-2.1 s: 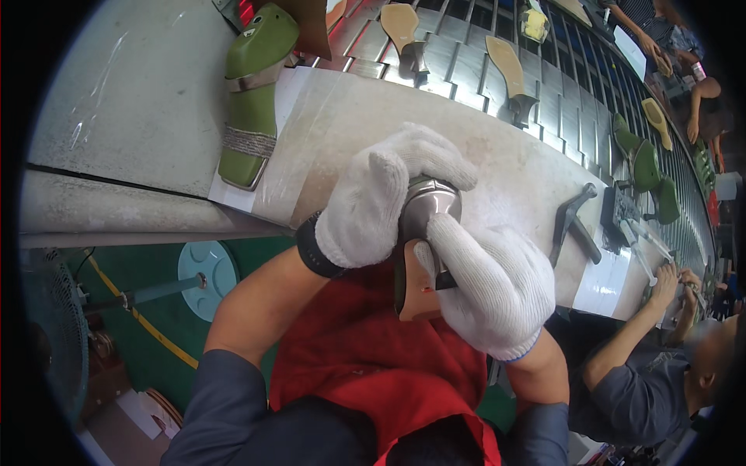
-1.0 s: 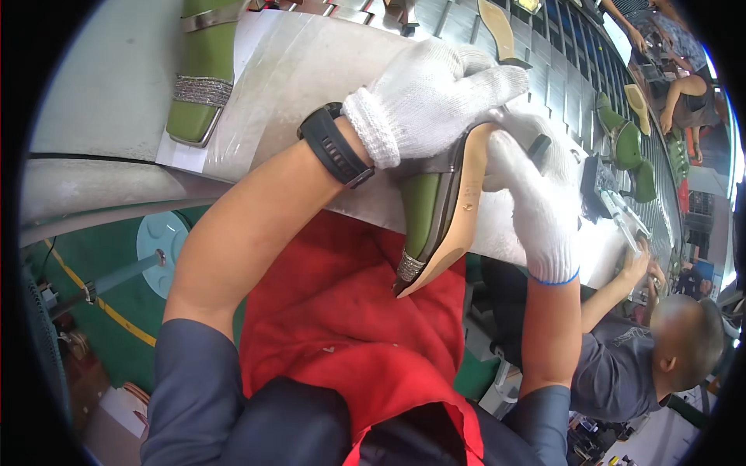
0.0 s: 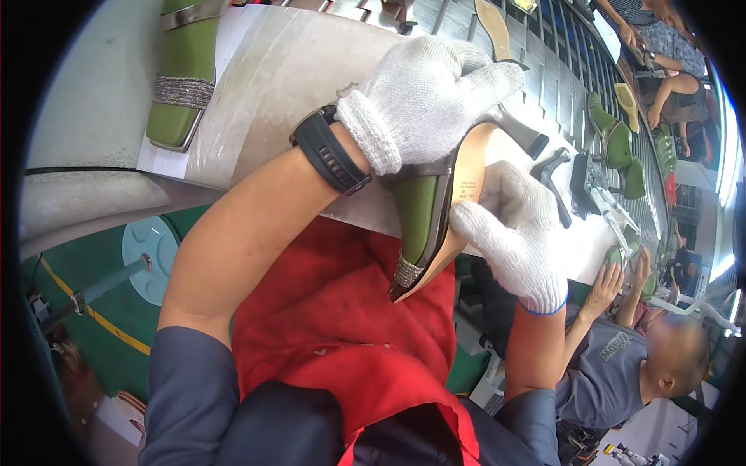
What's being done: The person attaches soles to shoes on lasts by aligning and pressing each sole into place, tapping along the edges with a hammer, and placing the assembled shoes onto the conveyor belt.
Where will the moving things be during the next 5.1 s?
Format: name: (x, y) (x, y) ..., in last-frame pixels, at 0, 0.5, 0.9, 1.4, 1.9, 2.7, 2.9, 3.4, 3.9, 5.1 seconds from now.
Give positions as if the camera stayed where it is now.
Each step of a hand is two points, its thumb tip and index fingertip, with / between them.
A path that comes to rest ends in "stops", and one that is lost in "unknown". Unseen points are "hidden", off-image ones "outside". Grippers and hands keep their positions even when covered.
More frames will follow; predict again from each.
heeled sandal on green last: (441, 198) (424, 168) (412, 175) (416, 171) (414, 170) (426, 170) (426, 170) (428, 167) (431, 168) (453, 174)
black cobbler's hammer: (550, 177) (550, 177) (550, 177) (550, 177) (550, 177) (550, 177) (550, 177) (550, 177) (541, 183) (559, 208)
left hand: (504, 81)/(499, 86) (417, 111)/(402, 57) (366, 248)/(352, 189) (378, 234)/(365, 176) (367, 215)/(371, 190) (387, 203)/(400, 112) (388, 208)/(405, 115) (405, 195)/(403, 110) (427, 190)/(439, 106) (437, 208)/(497, 120)
right hand: (448, 202)/(466, 193) (439, 201)/(461, 146) (446, 213)/(455, 174) (429, 213)/(443, 201) (427, 211)/(443, 202) (455, 199)/(464, 189) (452, 195)/(461, 190) (464, 180)/(482, 123) (545, 192)/(558, 167) (531, 207)/(537, 176)

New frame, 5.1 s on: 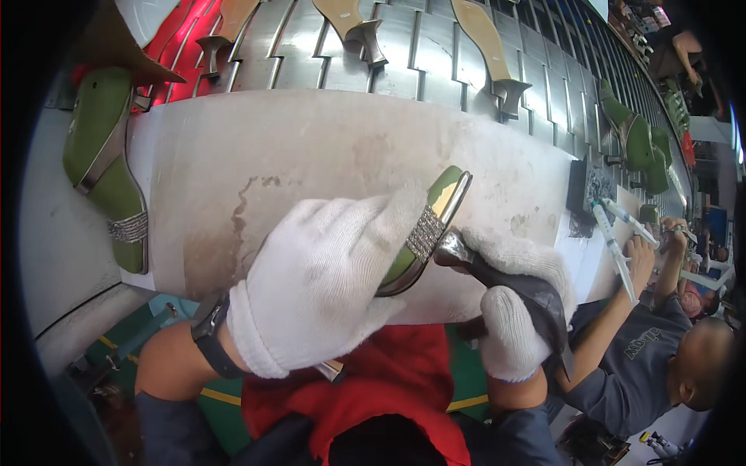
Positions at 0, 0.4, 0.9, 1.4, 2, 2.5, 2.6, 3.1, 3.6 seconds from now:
heeled sandal on green last: (379, 262) (376, 259) (366, 265) (359, 273) (337, 271) (334, 269) (337, 268) (344, 268) (355, 245)
black cobbler's hammer: (522, 291) (544, 194) (506, 309) (377, 380) (380, 379) (374, 381) (371, 383) (488, 356) (531, 209)
left hand: (379, 291)/(423, 181) (378, 290)/(422, 182) (380, 278)/(409, 188) (371, 281)/(399, 197) (343, 265)/(354, 208) (342, 265)/(350, 205) (346, 266)/(355, 202) (384, 282)/(381, 167) (390, 257)/(382, 160)
right hand: (483, 290)/(494, 244) (519, 182)/(505, 154) (460, 302)/(472, 247) (362, 340)/(365, 320) (357, 347)/(356, 323) (347, 353)/(352, 328) (342, 356)/(342, 335) (440, 313)/(451, 278) (485, 160)/(471, 154)

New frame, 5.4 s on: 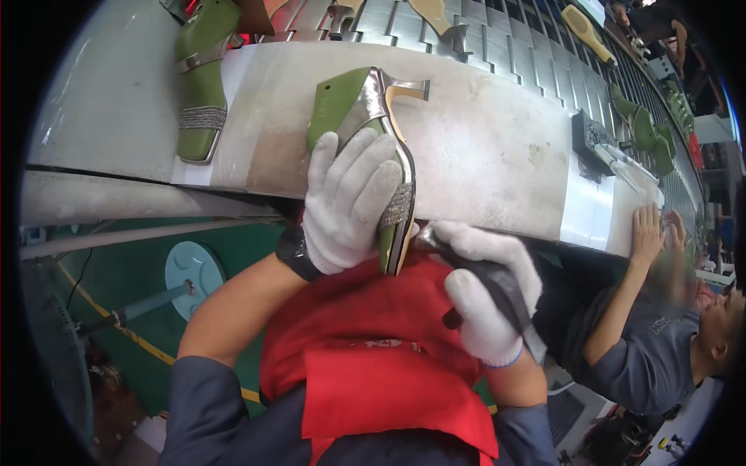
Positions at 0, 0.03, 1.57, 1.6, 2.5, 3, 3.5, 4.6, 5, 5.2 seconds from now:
heeled sandal on green last: (367, 151) (368, 151) (360, 152) (359, 152) (354, 150) (342, 147) (358, 174) (407, 3) stops
heeled sandal on green last: (203, 79) (203, 79) (203, 79) (203, 79) (203, 79) (203, 79) (203, 79) (215, 86) (340, 229) (346, 236)
black cobbler's hammer: (490, 280) (495, 275) (484, 154) (483, 147) (417, 60) (462, 121) (493, 131) (476, 146) (469, 181) (487, 265)
left hand: (413, 211)/(394, 160) (412, 211)/(394, 161) (392, 206)/(393, 194) (393, 207)/(393, 195) (399, 219)/(398, 203) (376, 213)/(344, 173) (194, 131)/(293, 95) (225, 86)/(208, 64) (333, 239)/(366, 208) (341, 250)/(369, 218)
right hand: (448, 275)/(460, 241) (454, 270)/(466, 234) (452, 198)/(455, 166) (451, 186)/(455, 162) (407, 82)/(399, 85) (439, 128)/(431, 112) (476, 180)/(406, 158) (492, 140)/(499, 114) (482, 186)/(479, 143) (449, 255)/(456, 226)

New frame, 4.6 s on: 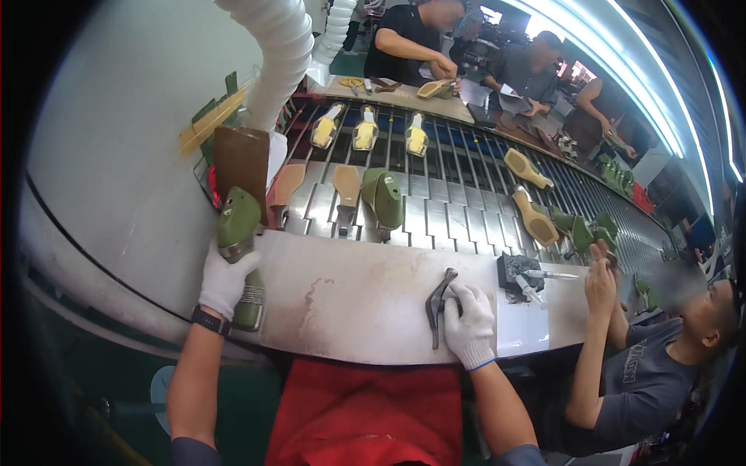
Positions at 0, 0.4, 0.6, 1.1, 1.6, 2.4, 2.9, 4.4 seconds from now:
heeled sandal on green last: (241, 250) (348, 373) (351, 378) (351, 381) (352, 381) (347, 378) (349, 379) (337, 185)
black cobbler's hammer: (438, 305) (435, 332) (455, 386) (427, 396) (432, 386) (432, 366) (441, 422) (442, 299)
left hand: (253, 256)/(237, 230) (348, 379)/(364, 359) (352, 387)/(366, 366) (347, 388)/(367, 370) (354, 393)/(365, 366) (341, 377)/(372, 370) (350, 383)/(374, 371) (371, 217)/(359, 191)
right hand: (449, 300)/(452, 279) (445, 334)/(438, 306) (427, 384)/(428, 364) (407, 398)/(404, 381) (399, 393)/(395, 376) (403, 376)/(395, 369) (417, 430)/(413, 424) (447, 305)/(451, 285)

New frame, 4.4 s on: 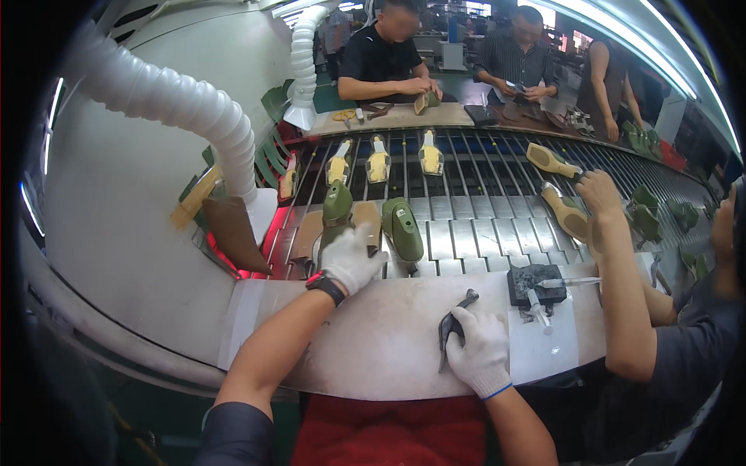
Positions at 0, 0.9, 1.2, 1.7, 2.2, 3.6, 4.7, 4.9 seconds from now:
tan sole with heel: (366, 226) (377, 285) (368, 297) (363, 298) (401, 296) stops
soleless sandal upper on green last: (378, 161) (378, 161) (378, 161) (376, 162) (310, 312) (304, 335) (290, 319) (295, 309)
left hand: (376, 251)/(361, 228) (377, 274)/(381, 245) (387, 184)/(363, 170) (382, 179)/(360, 158) (294, 341)/(285, 300) outside (275, 316)/(266, 287) (287, 304)/(276, 269)
right hand: (459, 332)/(460, 310) (384, 308)/(386, 292) (372, 321)/(377, 305) (372, 325)/(373, 306) (372, 347)/(385, 333) (370, 324)/(375, 344) (381, 341)/(395, 327) (388, 353)/(401, 338)

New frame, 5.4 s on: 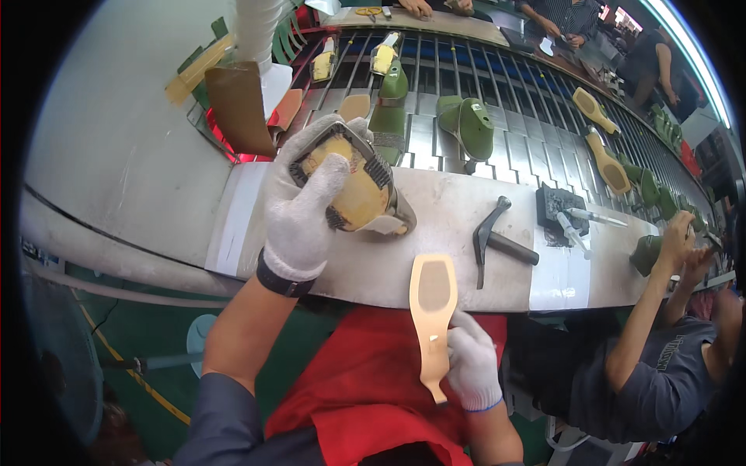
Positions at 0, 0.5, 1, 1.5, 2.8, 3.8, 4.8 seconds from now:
tan sole with heel: (434, 315) (451, 323) (391, 287) (381, 287) (349, 297) (397, 232) (290, 278)
soleless sandal upper on green last: (352, 184) (373, 238) (376, 238) (377, 248) (362, 241) (370, 223) (310, 243)
left hand: (338, 158)/(335, 116) (371, 217)/(381, 157) (358, 313)/(412, 194) (364, 329)/(404, 207) (303, 226)/(369, 207) (328, 100)/(415, 107) (249, 197)/(302, 182)
right hand: (461, 324)/(438, 312) (428, 337)/(416, 309) (378, 296)/(364, 290) (377, 312)/(363, 303) (372, 306)/(366, 298) (410, 244)/(394, 222) (323, 305)/(331, 301)

